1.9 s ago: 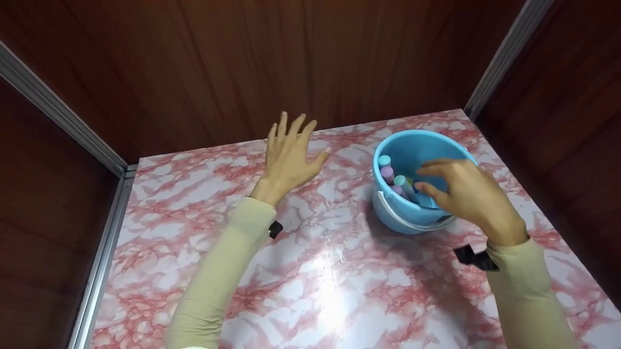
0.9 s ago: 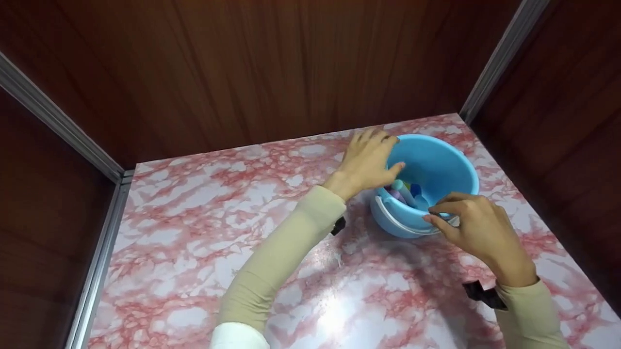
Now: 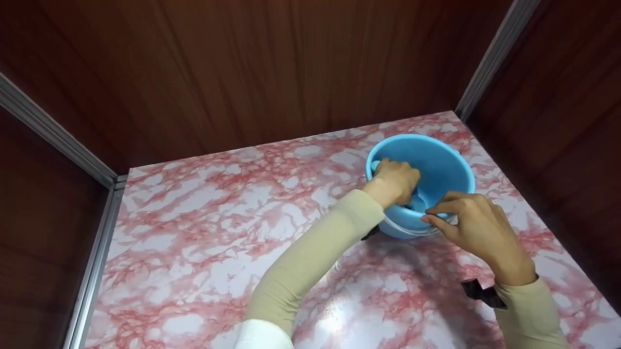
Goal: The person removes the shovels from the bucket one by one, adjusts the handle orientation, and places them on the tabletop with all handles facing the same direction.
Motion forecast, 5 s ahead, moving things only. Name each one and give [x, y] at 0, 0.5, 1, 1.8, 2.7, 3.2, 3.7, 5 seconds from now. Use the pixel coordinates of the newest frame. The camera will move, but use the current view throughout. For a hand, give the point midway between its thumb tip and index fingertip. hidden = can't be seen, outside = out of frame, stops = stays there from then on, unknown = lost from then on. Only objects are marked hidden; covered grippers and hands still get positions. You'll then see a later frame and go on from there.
light blue shovel: hidden hidden [419, 206] [419, 185] [378, 157] [350, 161] [333, 181] [329, 208]
left hand: [414, 189] [420, 192] [423, 190] [418, 174] [379, 155] [354, 159] [340, 185] [339, 210]
right hand: [428, 214] [428, 214] [428, 215] [428, 214] [427, 213] [446, 188] [452, 186] [453, 186]

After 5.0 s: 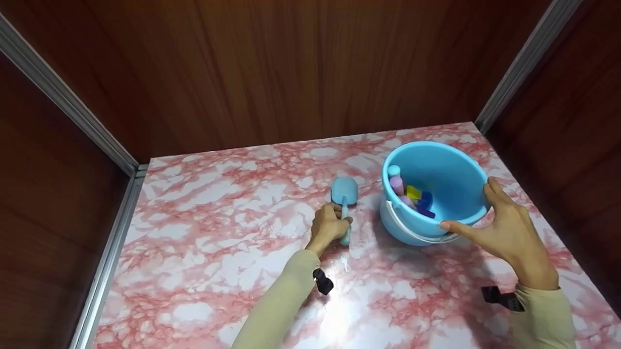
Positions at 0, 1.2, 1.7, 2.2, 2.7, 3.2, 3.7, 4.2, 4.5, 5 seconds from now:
dark blue shovel with wooden handle: [424, 200] [424, 200] [424, 200] [424, 200] hidden hidden hidden [440, 171] [434, 168] [414, 163]
left hand: [352, 213] [354, 211] [395, 156] [428, 165] [432, 189] [433, 199] [437, 192] [441, 174] [431, 169] [419, 162]

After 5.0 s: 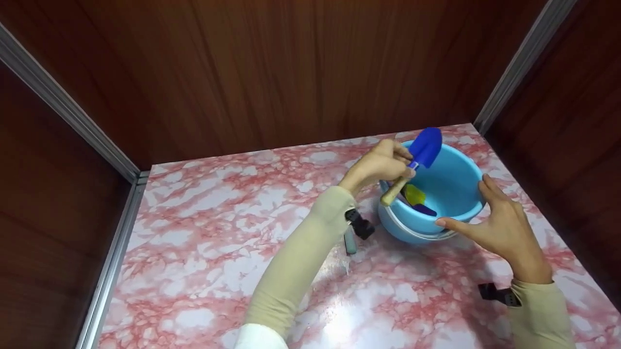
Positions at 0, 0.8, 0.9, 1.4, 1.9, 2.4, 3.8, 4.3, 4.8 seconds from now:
dark blue shovel with wooden handle: [412, 166] [367, 169] [360, 173] [340, 184] [325, 196] [316, 210] [312, 226] [319, 224] [319, 224]
left hand: [417, 165] [381, 167] [373, 169] [353, 181] [338, 197] [326, 208] [328, 218] [323, 199] [359, 151]

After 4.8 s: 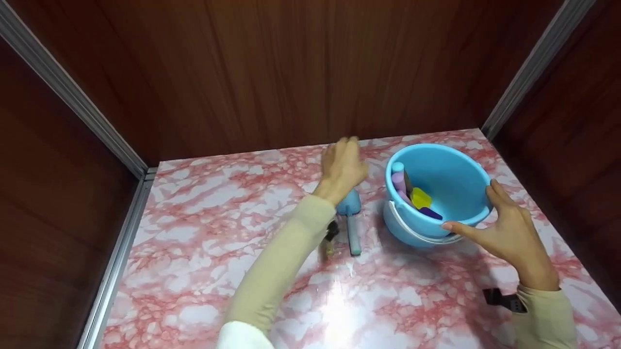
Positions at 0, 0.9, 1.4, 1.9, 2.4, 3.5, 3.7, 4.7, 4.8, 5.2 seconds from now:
yellow shovel with wooden handle: [414, 194] [414, 194] hidden hidden hidden [422, 160] [417, 163] [350, 175] [341, 177] [321, 184]
left hand: [366, 153] [431, 179] unknown

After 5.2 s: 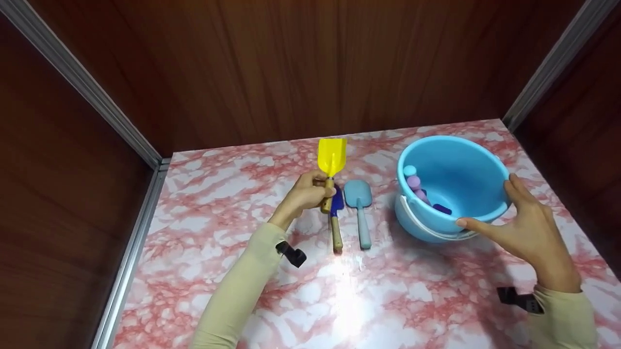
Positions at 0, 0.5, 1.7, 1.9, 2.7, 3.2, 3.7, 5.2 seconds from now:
yellow shovel with wooden handle: [331, 176] [315, 191] [304, 214] [305, 216] [310, 214] stops
left hand: [337, 184] [325, 200] [317, 222] [317, 224] [315, 210] [368, 173] [440, 171] unknown

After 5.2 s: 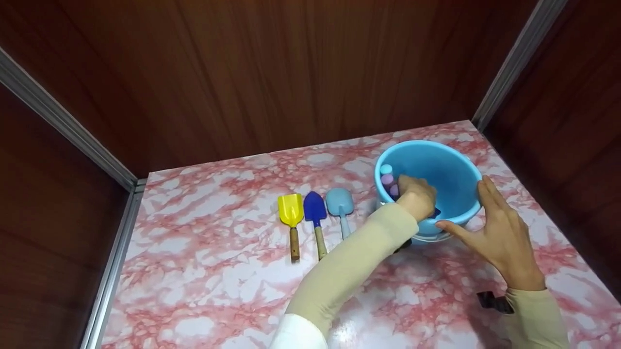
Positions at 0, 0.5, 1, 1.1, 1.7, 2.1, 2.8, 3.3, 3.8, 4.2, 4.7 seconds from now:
purple shovel with pink handle: hidden [440, 203] [437, 185] [435, 181] [415, 171] [379, 171] [325, 188] [293, 207] [274, 219] [266, 227] [266, 230]

